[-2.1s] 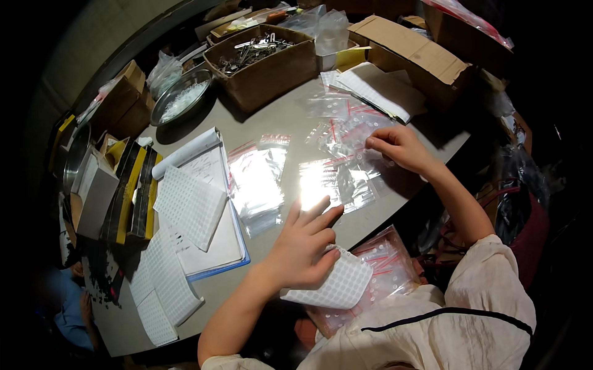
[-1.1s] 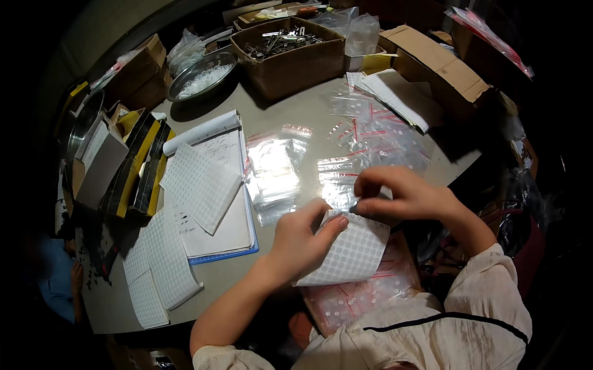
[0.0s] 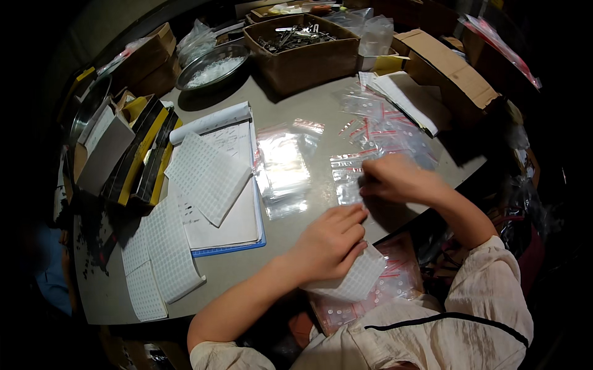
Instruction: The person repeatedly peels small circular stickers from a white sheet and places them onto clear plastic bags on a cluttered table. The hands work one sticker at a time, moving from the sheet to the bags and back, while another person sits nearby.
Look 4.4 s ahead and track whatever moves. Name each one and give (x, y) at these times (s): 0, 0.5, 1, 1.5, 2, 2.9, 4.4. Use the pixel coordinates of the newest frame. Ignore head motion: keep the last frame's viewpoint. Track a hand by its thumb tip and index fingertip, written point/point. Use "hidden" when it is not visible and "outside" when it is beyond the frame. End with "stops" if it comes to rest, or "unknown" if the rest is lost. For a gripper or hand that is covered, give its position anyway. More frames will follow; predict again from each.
white sticker sheet: (355, 275) (360, 264) (354, 240) (349, 231) (362, 194) (368, 254) (370, 244)
left hand: (363, 247)/(362, 233) (358, 231)/(350, 222) (336, 200)/(335, 202) (319, 189)/(318, 197) (313, 189)/(312, 185) (343, 234)/(339, 229) (342, 228)/(340, 222)
right hand: (365, 190)/(377, 176) (353, 185)/(350, 172) (358, 202)/(353, 189) (364, 199)/(355, 185) (359, 151)/(360, 150) (341, 174)/(345, 166) (367, 195)/(356, 169)

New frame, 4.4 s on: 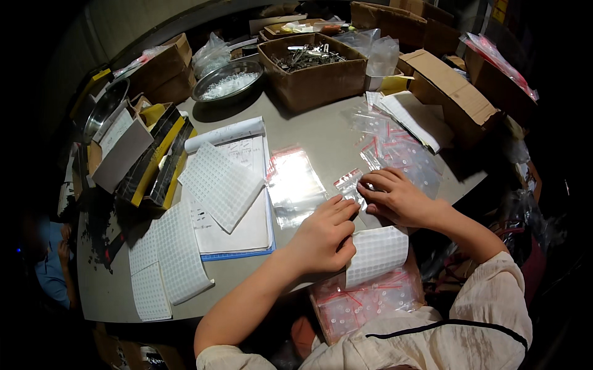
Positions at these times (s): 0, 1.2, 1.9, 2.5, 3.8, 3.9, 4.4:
white sticker sheet: (373, 254) (372, 244) (376, 256) (375, 256) (346, 239) (344, 238) (346, 248)
left hand: (348, 239)/(345, 233) (347, 211)/(346, 212) (357, 236)/(354, 234) (359, 234)/(355, 232) (338, 209)/(334, 203) (336, 205)/(330, 203) (336, 219)/(333, 209)
right hand: (372, 208)/(362, 184) (363, 211)/(360, 205) (354, 173)/(349, 169) (355, 174)/(356, 163) (376, 204)/(371, 198) (374, 206)/(367, 201) (366, 191)/(366, 189)

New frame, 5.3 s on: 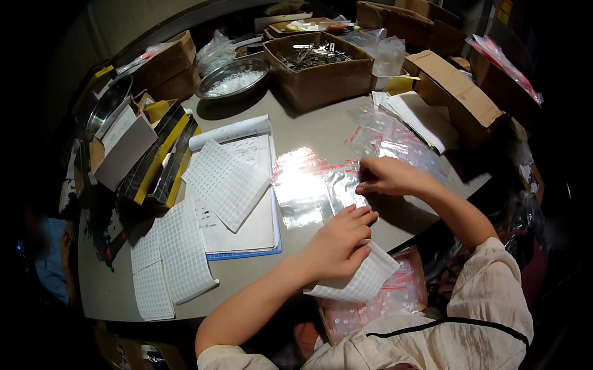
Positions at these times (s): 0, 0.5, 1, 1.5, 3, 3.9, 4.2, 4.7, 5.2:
white sticker sheet: (359, 276) (356, 274) (357, 275) (356, 281) (350, 287) (353, 285) (355, 282) (359, 244) (365, 220)
clear zip bag with red seal: (345, 187) (390, 158) (394, 162) (394, 162) hidden hidden hidden hidden hidden
clear zip bag with red seal: hidden (387, 197) (383, 199) (380, 211) (398, 155) hidden hidden hidden hidden
clear zip bag with red seal: hidden hidden hidden hidden hidden (345, 191) (341, 190) (364, 153) (370, 154)
left hand: (364, 251)/(363, 241) (358, 243)/(355, 233) (357, 244)/(353, 236) (359, 258)/(356, 251) (359, 265)/(359, 255) (360, 261)/(358, 246) (362, 260)/(360, 248) (356, 217)/(347, 210) (355, 214)/(351, 203)
right hand: (358, 192)/(364, 176) (394, 192)/(404, 166) (393, 211)/(388, 187) (392, 208)/(383, 195) (403, 186)/(408, 143) (366, 189)/(357, 178) (360, 191)/(352, 182) (376, 158)/(373, 147) (378, 206)/(373, 199)

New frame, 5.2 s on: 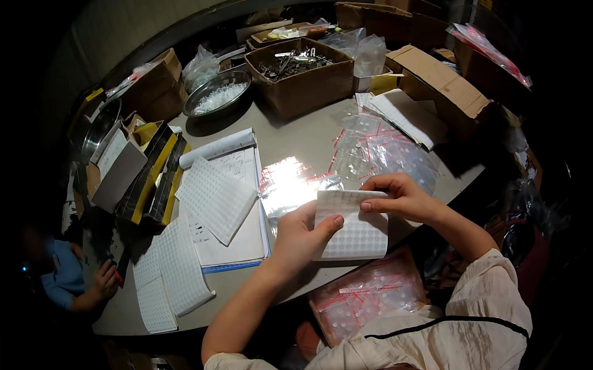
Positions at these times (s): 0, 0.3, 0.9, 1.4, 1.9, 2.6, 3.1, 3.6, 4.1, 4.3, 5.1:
white sticker sheet: (352, 225) (351, 233) (352, 254) (359, 261) (363, 264) (362, 262) (361, 261) (363, 256) stops
clear zip bag with red seal: hidden hidden hidden (329, 196) (344, 194) (384, 156) hidden hidden hidden hidden hidden
left hand: (341, 220)/(338, 209) (343, 226)/(338, 212) (339, 223)/(336, 218) (348, 231)/(347, 229) (349, 239)/(348, 230) (342, 238)/(338, 229) (340, 237)/(336, 228) (341, 233)/(337, 226) stops
right hand: (364, 210)/(360, 203) (364, 210)/(361, 200) (361, 219)/(355, 208) (350, 202)/(348, 191) (352, 193)/(360, 176) (371, 203)/(372, 177) (345, 193)/(343, 182) (368, 205)/(363, 192) (365, 227)/(358, 221) (363, 220)/(358, 213) (363, 199)/(384, 184)

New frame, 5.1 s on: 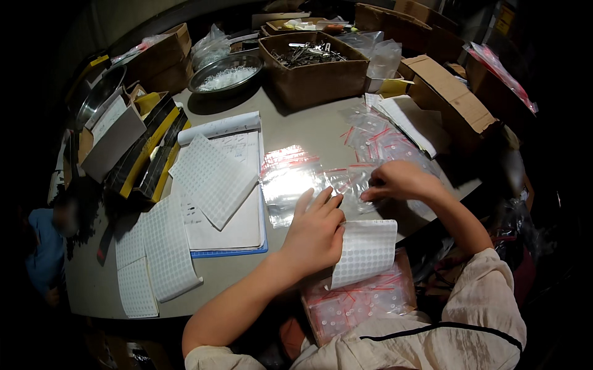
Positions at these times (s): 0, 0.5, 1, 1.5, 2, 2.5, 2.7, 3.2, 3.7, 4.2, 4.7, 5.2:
white sticker sheet: (364, 252) (364, 267) (367, 270) (365, 271) (370, 267) (371, 252) (370, 250) (376, 271) (373, 244) (370, 249) (371, 258) (361, 245)
clear zip bag with red seal: (353, 188) (349, 190) (359, 190) (351, 185) (375, 149) hidden hidden hidden hidden hidden hidden hidden
clear zip bag with red seal: hidden hidden hidden hidden (350, 182) (350, 182) (350, 182) (344, 173) (374, 151) hidden hidden hidden
left hand: (337, 230)/(339, 219) (344, 245)/(347, 234) (347, 247)/(354, 233) (346, 251)/(355, 233) (349, 249)/(357, 236) (352, 230)/(349, 221) (352, 230)/(351, 223) (361, 260)/(363, 252) (352, 226)/(346, 224) (345, 219)/(351, 221) (353, 230)/(353, 228) (331, 216)/(332, 209)
right hand: (363, 198)/(384, 186) (366, 197)/(379, 186) (371, 189)/(381, 170) (354, 190)/(359, 174) (395, 150)/(386, 127) (361, 221)/(359, 212) (368, 214)/(363, 205) (353, 181)/(363, 169) (392, 161)/(389, 142) (366, 222)/(356, 209) (320, 183)/(316, 172) (362, 164)/(369, 138)

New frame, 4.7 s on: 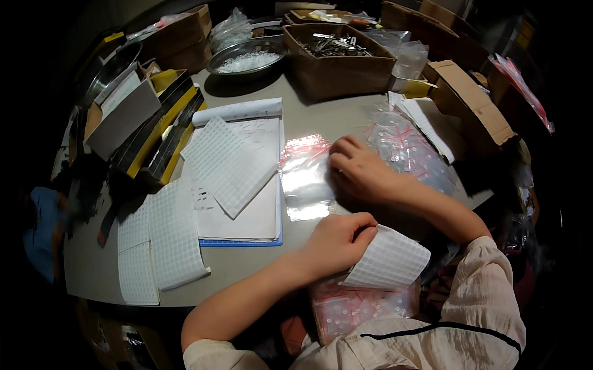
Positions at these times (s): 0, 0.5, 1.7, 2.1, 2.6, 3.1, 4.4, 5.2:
white sticker sheet: (385, 259) (377, 245) (354, 246) (350, 246) (356, 253) (356, 250) (361, 266) (358, 259)
clear zip bag with red seal: hidden (355, 168) (358, 170) (358, 170) (347, 166) (376, 173) hidden hidden
left hand: (371, 229)/(370, 227) (349, 213)/(350, 205) (352, 211)/(351, 206) (350, 208)/(347, 205) (361, 224)/(360, 218) (357, 226)/(360, 213) (366, 242)/(367, 230) (357, 234)/(355, 223)
right hand: (339, 177)/(336, 166) (383, 162)/(391, 137) (375, 211)/(373, 205) (375, 215)/(368, 207) (351, 167)/(352, 157) (378, 206)/(376, 184) (383, 193)/(380, 181) (352, 172)/(346, 163)

